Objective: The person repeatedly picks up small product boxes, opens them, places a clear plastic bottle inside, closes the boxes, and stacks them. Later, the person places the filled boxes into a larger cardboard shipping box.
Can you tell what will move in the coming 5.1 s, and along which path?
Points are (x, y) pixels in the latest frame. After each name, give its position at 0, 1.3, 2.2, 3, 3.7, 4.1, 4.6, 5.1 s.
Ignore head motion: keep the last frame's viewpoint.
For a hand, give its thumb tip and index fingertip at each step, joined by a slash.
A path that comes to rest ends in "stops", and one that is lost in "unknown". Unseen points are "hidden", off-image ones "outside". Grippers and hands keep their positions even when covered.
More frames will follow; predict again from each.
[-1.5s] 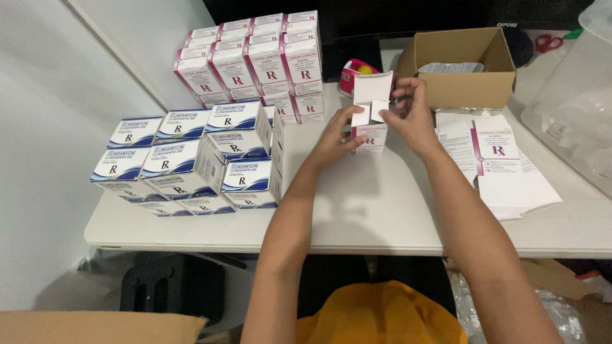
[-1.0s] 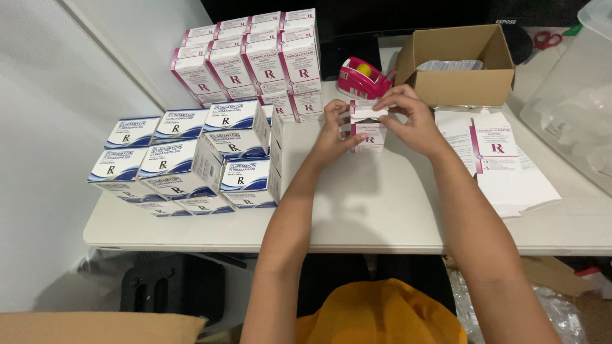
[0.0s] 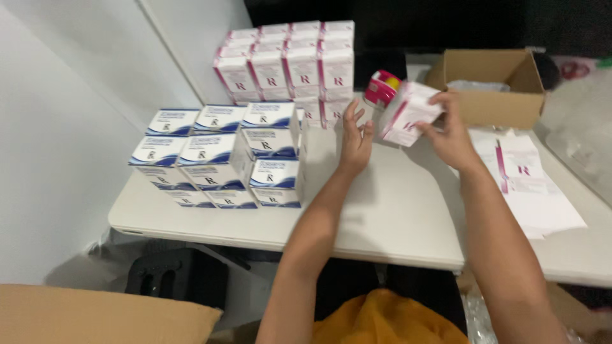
pink and white medicine box: (409, 114) (229, 2) stops
pink and white medicine box: (522, 176) (522, 176) (467, 131) (401, 131) (412, 137) (413, 163) (415, 158) (401, 152)
left hand: (371, 122)/(356, 100) (372, 108)/(357, 88) (472, 130)/(426, 92) (376, 109)/(403, 112) (410, 136)/(407, 102) (414, 153)/(418, 116) (411, 138)/(410, 108) (396, 125)/(382, 106)
right hand: (416, 124)/(430, 101) (374, 54)/(370, 32) (479, 140)/(489, 115) (409, 158)/(416, 110) (439, 114)/(435, 105) (446, 110)/(441, 110) (437, 135)/(431, 102) (466, 106)/(481, 74)

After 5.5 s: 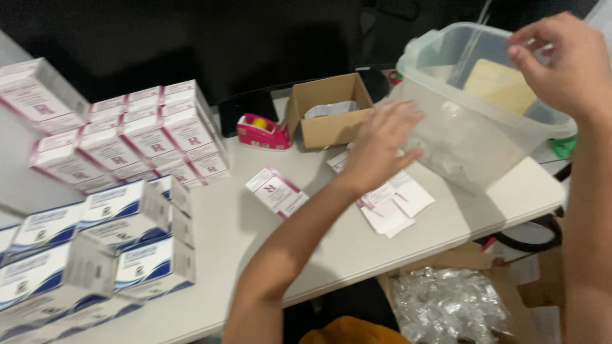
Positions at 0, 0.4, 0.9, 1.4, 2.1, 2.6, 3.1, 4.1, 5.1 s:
clear plastic bottle: hidden hidden (463, 150) (482, 118) (377, 173) (340, 201) (340, 201) (340, 201) (324, 177)
clear plastic storage bin: (478, 107) (505, 92) (507, 110) (484, 96) (436, 111) stops
folded paper leaflet: hidden hidden hidden hidden hidden hidden (329, 130) (346, 189) (323, 193)
left hand: (417, 155)/(418, 116) (481, 147)/(485, 117) (473, 188)/(486, 181) (472, 162)/(488, 152) (342, 116)/(334, 90) (325, 163)/(325, 169) (322, 164)/(324, 169) (314, 216)/(307, 164) (322, 206)/(295, 180)
right hand: (511, 61)/(516, 52) (510, 137)/(504, 117) (478, 170)/(473, 140) (493, 133)/(487, 97) (384, 198)/(382, 153) (364, 143)/(360, 134) (330, 120)/(331, 118) (347, 187)/(342, 183) (330, 188)/(334, 167)

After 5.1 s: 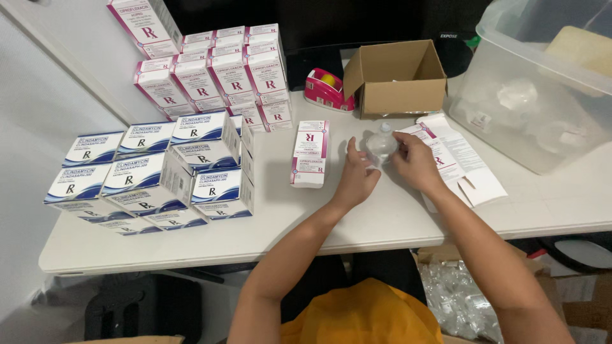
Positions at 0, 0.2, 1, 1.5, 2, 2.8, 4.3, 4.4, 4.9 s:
pink and white medicine box: (310, 153) (310, 153) (325, 157) (338, 142) (345, 154) (350, 176) (354, 174) stops
clear plastic bottle: (381, 145) (381, 146) (376, 150) (372, 146) (366, 138) (358, 151) (362, 141) stops
folded paper leaflet: (380, 160) (378, 159) (371, 164) (364, 155) (361, 160) (355, 170) (355, 161) (355, 160) hidden
left hand: (376, 172)/(353, 142) (375, 168)/(356, 142) (336, 173)/(345, 156) (334, 118)/(329, 112) (331, 124)/(330, 123) (331, 153)/(320, 128) (354, 170)/(336, 129) (351, 168)/(335, 133) (356, 158)/(334, 133)
right hand: (389, 156)/(396, 135) (377, 169)/(394, 132) (380, 168)/(386, 143) (386, 157)/(376, 141) (366, 160)/(378, 123) (363, 175)/(367, 136) (364, 162)/(368, 127) stops

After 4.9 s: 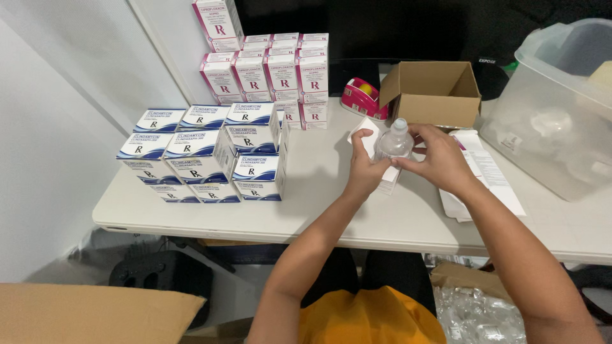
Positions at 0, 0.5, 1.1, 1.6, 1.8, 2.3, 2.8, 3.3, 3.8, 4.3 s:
pink and white medicine box: (384, 172) (389, 170) (392, 173) (395, 179) (394, 177) (393, 172) (394, 171) (385, 154) (385, 158) (384, 162)
clear plastic bottle: (394, 143) (398, 152) (399, 159) (401, 173) (399, 171) hidden hidden hidden hidden hidden
left hand: (388, 159)/(371, 134) (388, 176)/(377, 131) (384, 169)/(376, 138) (388, 181)/(386, 150) (382, 174)/(384, 146) (382, 167)/(397, 146) (381, 168)/(396, 147) (367, 148)/(365, 115) (378, 146)/(380, 123) (380, 154)/(387, 145)
right hand: (395, 162)/(405, 130) (401, 174)/(407, 139) (405, 184)/(397, 149) (405, 191)/(402, 161) (412, 184)/(413, 160) (406, 186)/(389, 175) (405, 186)/(390, 178) (429, 131)/(417, 126) (397, 128)/(394, 121) (396, 158)/(395, 152)

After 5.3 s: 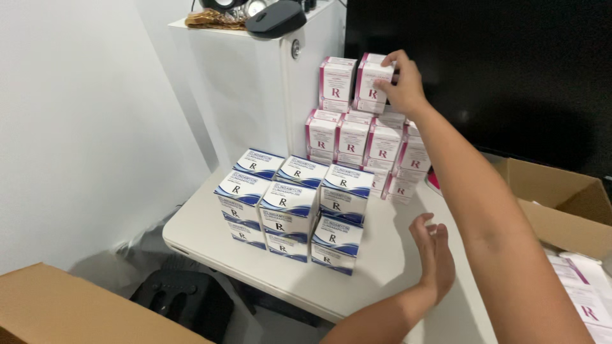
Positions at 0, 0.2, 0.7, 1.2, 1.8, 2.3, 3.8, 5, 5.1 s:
pink and white medicine box: (585, 306) (585, 306) (585, 306) (585, 306) (585, 306) (585, 306) (535, 211) (536, 224) (527, 226)
clear plastic bottle: hidden hidden hidden hidden hidden outside (495, 292) stops
left hand: (440, 228)/(432, 216) (436, 229)/(432, 219) (500, 250)/(494, 232) outside outside outside (514, 211)/(507, 187) (520, 244)/(533, 209) (520, 243)/(535, 208)
right hand: (376, 84)/(385, 64) (369, 86)/(376, 70) (513, 157)/(502, 128) outside outside outside (558, 209)/outside (605, 238)/outside (581, 233)/(589, 218)

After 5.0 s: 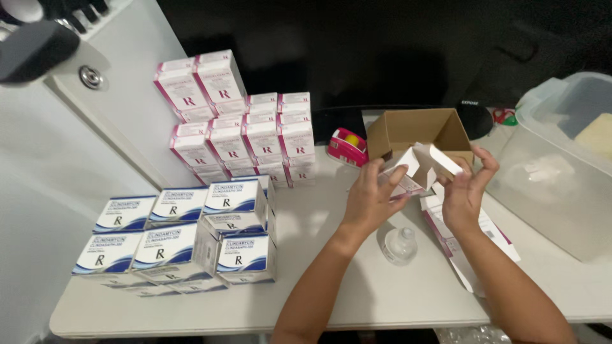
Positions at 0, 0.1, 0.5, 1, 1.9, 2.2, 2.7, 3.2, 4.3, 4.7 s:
pink and white medicine box: (416, 172) (410, 177) (407, 171) (367, 162) (360, 194) (350, 189) (350, 189) (350, 189) (348, 191) (391, 206)
clear plastic bottle: (400, 245) (400, 245) (400, 245) (400, 245) (400, 245) (400, 245) (412, 234) (411, 217) (414, 221) (455, 166)
folded paper leaflet: hidden hidden hidden hidden (418, 124) (458, 136) (424, 251) (412, 233) (407, 231) (434, 165)
left hand: (406, 197)/(403, 167) (406, 196)/(404, 166) (408, 195)/(403, 161) (363, 164)/(337, 150) (370, 194)/(357, 175) (397, 227)/(394, 198) (414, 257)/(408, 214) (414, 237)/(400, 203) (376, 210)/(381, 189) (398, 233)/(387, 196)
right hand: (460, 174)/(470, 152) (443, 175)/(446, 160) (425, 179)/(422, 166) (440, 166)/(442, 145) (424, 126)/(422, 127) (464, 135)/(459, 137) (425, 223)/(418, 218) (423, 230)/(425, 211) (419, 240)/(415, 202) (443, 190)/(460, 151)

